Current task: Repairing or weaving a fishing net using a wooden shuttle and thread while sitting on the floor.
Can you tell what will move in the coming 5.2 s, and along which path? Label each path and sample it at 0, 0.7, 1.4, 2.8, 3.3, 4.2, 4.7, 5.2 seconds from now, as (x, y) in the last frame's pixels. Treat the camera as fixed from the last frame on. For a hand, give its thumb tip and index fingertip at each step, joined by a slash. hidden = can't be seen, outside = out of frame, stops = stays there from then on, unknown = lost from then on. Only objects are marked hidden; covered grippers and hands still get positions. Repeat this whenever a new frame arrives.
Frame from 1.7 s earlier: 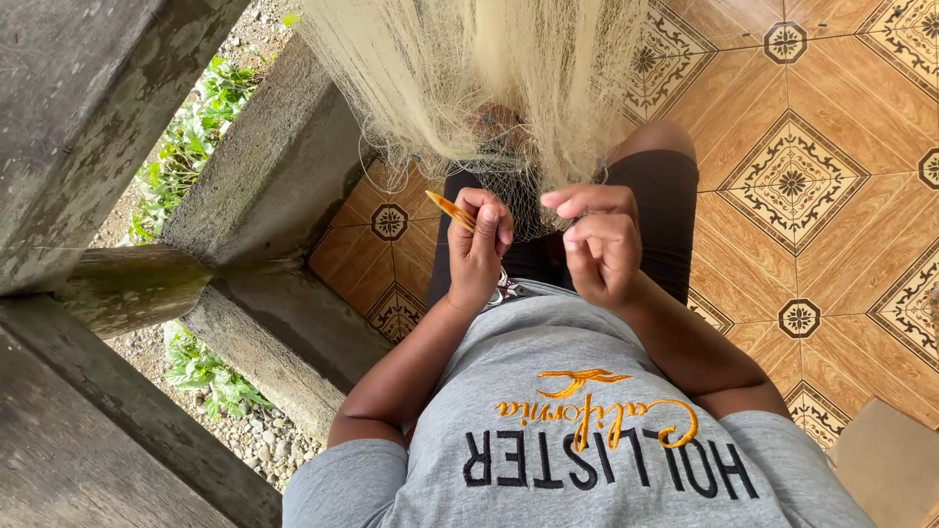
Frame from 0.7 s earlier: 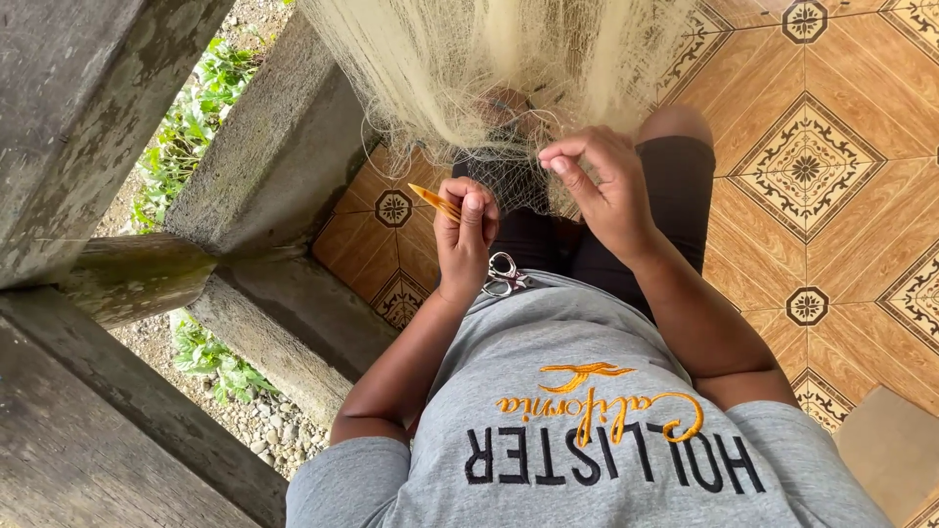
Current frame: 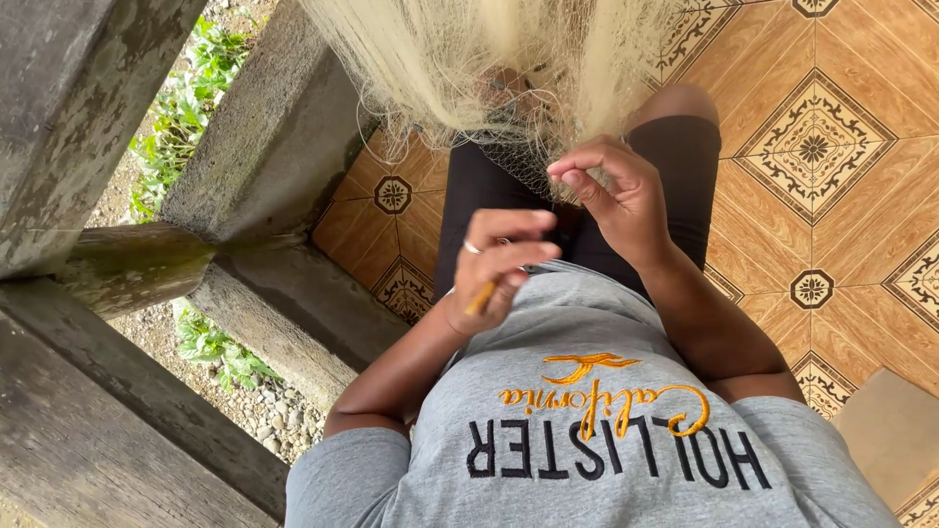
orange wooden netting shuttle: (481, 295) (503, 282) (501, 269) (383, 235) (395, 229) (456, 288) (505, 293) (510, 257)
cream nylon fishing net: (502, 73) (498, 89) (493, 91) (481, 95) (485, 91) (495, 89) stops
left hand: (519, 281)/(553, 249) (533, 274)/(548, 272) (527, 259)/(542, 260) (407, 211)/(413, 209) (420, 206)/(427, 205) (478, 273)/(491, 216) (538, 292)/(557, 284) (540, 247)/(538, 264)
right hand: (563, 174)/(552, 171) (542, 196)/(533, 195) (534, 211)/(529, 205) (489, 217)/(489, 217) (499, 211)/(497, 213) (534, 189)/(526, 188) (558, 181)/(551, 183) (576, 181)/(567, 181)

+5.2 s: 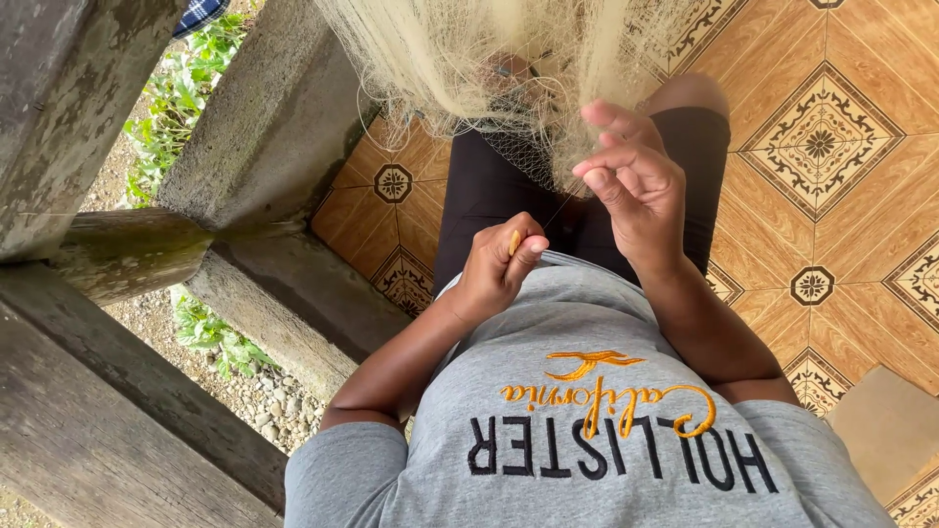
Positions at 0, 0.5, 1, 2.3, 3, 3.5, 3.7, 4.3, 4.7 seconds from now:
orange wooden netting shuttle: (512, 246) (471, 209) (521, 195) (530, 196) (521, 205) (537, 201) (547, 202) (609, 196) (645, 231)
cream nylon fishing net: (505, 72) (514, 58) (513, 57) (507, 49) (516, 53) (521, 52) (522, 51) (521, 50) (508, 56)
left hand: (543, 237)/(541, 254) (504, 196)/(509, 174) (516, 197)/(543, 161) (538, 202)/(566, 155) (554, 190)/(543, 185) (567, 197)/(551, 194) (577, 195)/(575, 192) (624, 197)/(640, 194) (670, 262)/(688, 256)
right hand: (583, 169)/(574, 169) (602, 162)/(593, 164) (605, 168)/(595, 168) (605, 179)/(595, 178) (603, 189)/(595, 185) (598, 202)/(590, 198) (594, 204)/(591, 195) (576, 206)/(576, 203) (566, 201)/(567, 197)

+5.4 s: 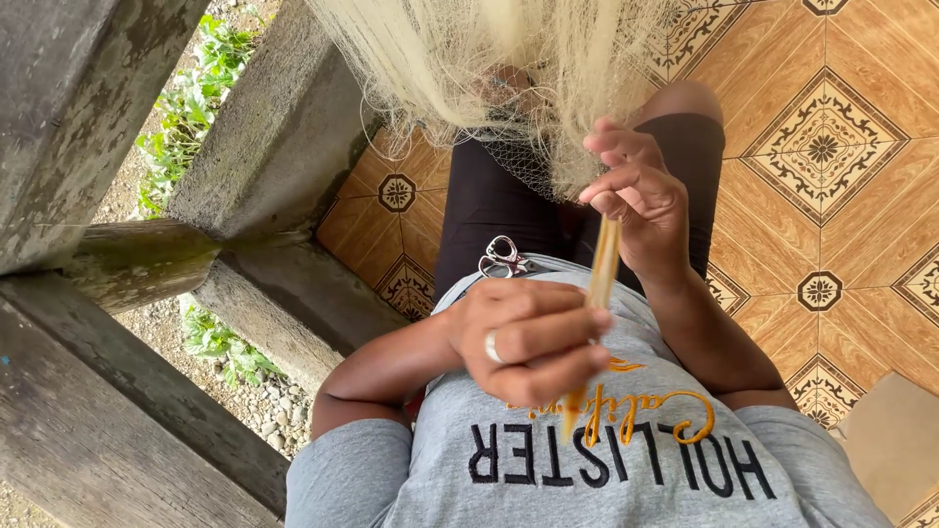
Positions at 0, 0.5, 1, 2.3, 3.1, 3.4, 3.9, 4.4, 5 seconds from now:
orange wooden netting shuttle: (594, 315) (550, 243) (416, 149) (493, 181) (506, 215) (514, 224) (626, 314) (505, 252) (494, 257)
cream nylon fishing net: (496, 73) (502, 75) (507, 75) (511, 78) (517, 79) (515, 81) (507, 77) stops
left hand: (590, 374)/(604, 364) (566, 250)/(608, 241) (372, 151)/(360, 138) (569, 185)/(566, 199) (563, 232)/(593, 219) (565, 251)/(582, 242) (655, 398)/(660, 395) (558, 245)/(552, 178) (556, 243)/(583, 229)
right hand: (591, 197)/(580, 198) (601, 193)/(589, 198) (613, 197)/(598, 200) (602, 201)/(590, 210) (600, 206)/(598, 214) (592, 208)/(592, 213) (586, 193)/(586, 201) (587, 194)/(584, 197) (585, 203)/(572, 200)

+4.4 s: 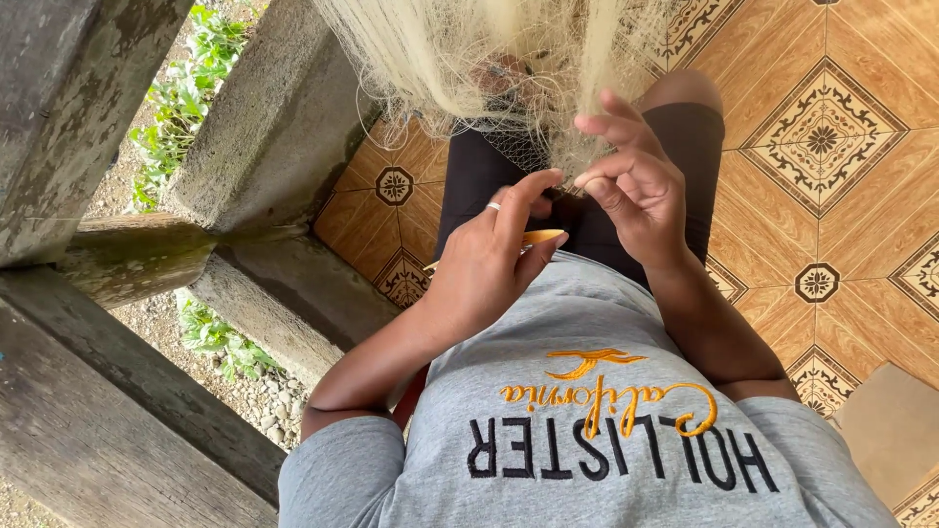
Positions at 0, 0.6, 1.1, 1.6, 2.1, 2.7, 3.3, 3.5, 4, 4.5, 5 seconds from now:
orange wooden netting shuttle: (502, 246) (491, 251) (493, 256) (502, 267) (501, 272) (514, 267) (520, 271) (519, 270) (519, 267) (506, 263) (504, 259)
left hand: (556, 239)/(549, 171) (554, 237)/(581, 222) (549, 248)/(586, 231) (557, 271)/(589, 271) (542, 265)/(576, 266) (565, 269)/(590, 266) (570, 272)/(596, 267) (572, 273)/(595, 270) (570, 269)/(593, 266) (556, 263)/(579, 260) (546, 250)/(574, 250)
right hand: (585, 187)/(582, 190) (582, 197)/(570, 193) (586, 207)/(575, 207) (585, 212)/(579, 217) (575, 214)/(565, 216) (570, 225)/(556, 227) (588, 199)/(541, 229) (565, 208)/(543, 227) (555, 210)/(547, 219) (561, 201)/(546, 220) (569, 216)/(555, 216)

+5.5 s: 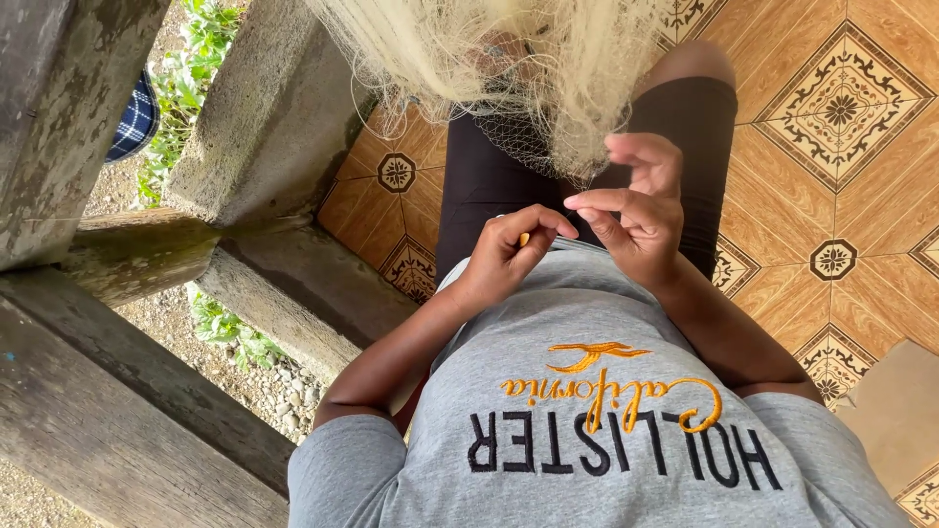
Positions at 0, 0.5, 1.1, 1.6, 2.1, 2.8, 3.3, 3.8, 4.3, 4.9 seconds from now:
orange wooden netting shuttle: (521, 241) (530, 236) (527, 220) (525, 205) (532, 193) (463, 196) (514, 202) (524, 205) (556, 209) (544, 284)
cream nylon fishing net: (496, 65) (493, 61) (488, 60) (489, 59) (488, 60) (494, 50) (500, 46) (502, 50) (494, 49) (490, 64)
left hand: (551, 233)/(570, 238) (566, 233)/(571, 257) (560, 214)/(561, 240) (554, 198)/(543, 230) (561, 189)/(547, 218) (464, 181)/(501, 159) (551, 198)/(555, 186) (562, 199)/(567, 189) (598, 216)/(619, 197) (531, 337)/(547, 320)
right hand: (578, 208)/(567, 198) (595, 205)/(587, 197) (588, 196)/(579, 190) (581, 190)/(573, 184) (571, 194)/(564, 190) (601, 187)/(594, 179) (592, 200)/(585, 193) (588, 203)/(583, 199) (574, 203)/(575, 205) (601, 188)/(592, 186)

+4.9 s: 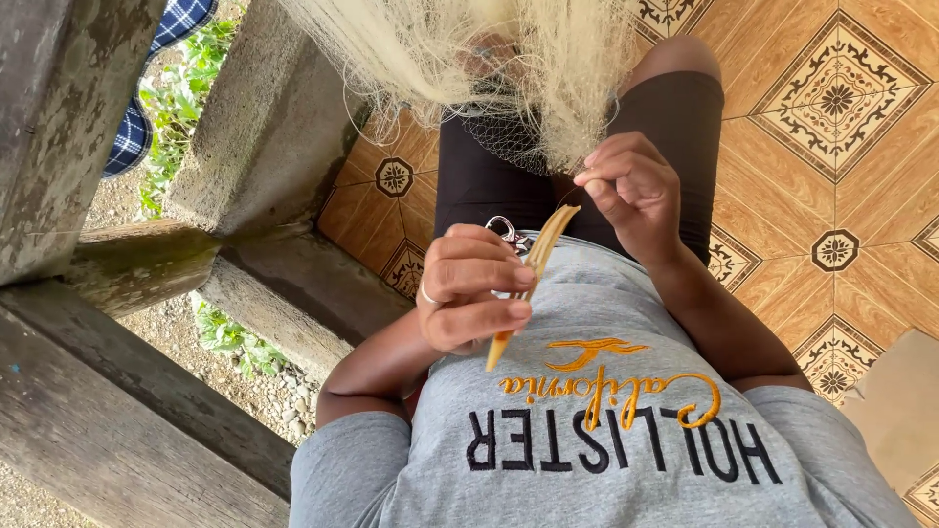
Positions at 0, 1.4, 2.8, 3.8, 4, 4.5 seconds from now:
orange wooden netting shuttle: (528, 279) (529, 212) (526, 220) (536, 212) (536, 205) (524, 202)
left hand: (518, 331)/(532, 314) (564, 198)/(583, 189) (555, 206)/(567, 182) (573, 208)/(588, 182) (570, 196)/(587, 172) (564, 195)/(582, 179)
right hand: (587, 183)/(579, 182) (602, 191)/(593, 184) (584, 185)/(583, 188) (620, 187)/(608, 188) (622, 192)/(611, 196) (631, 197)/(617, 202)

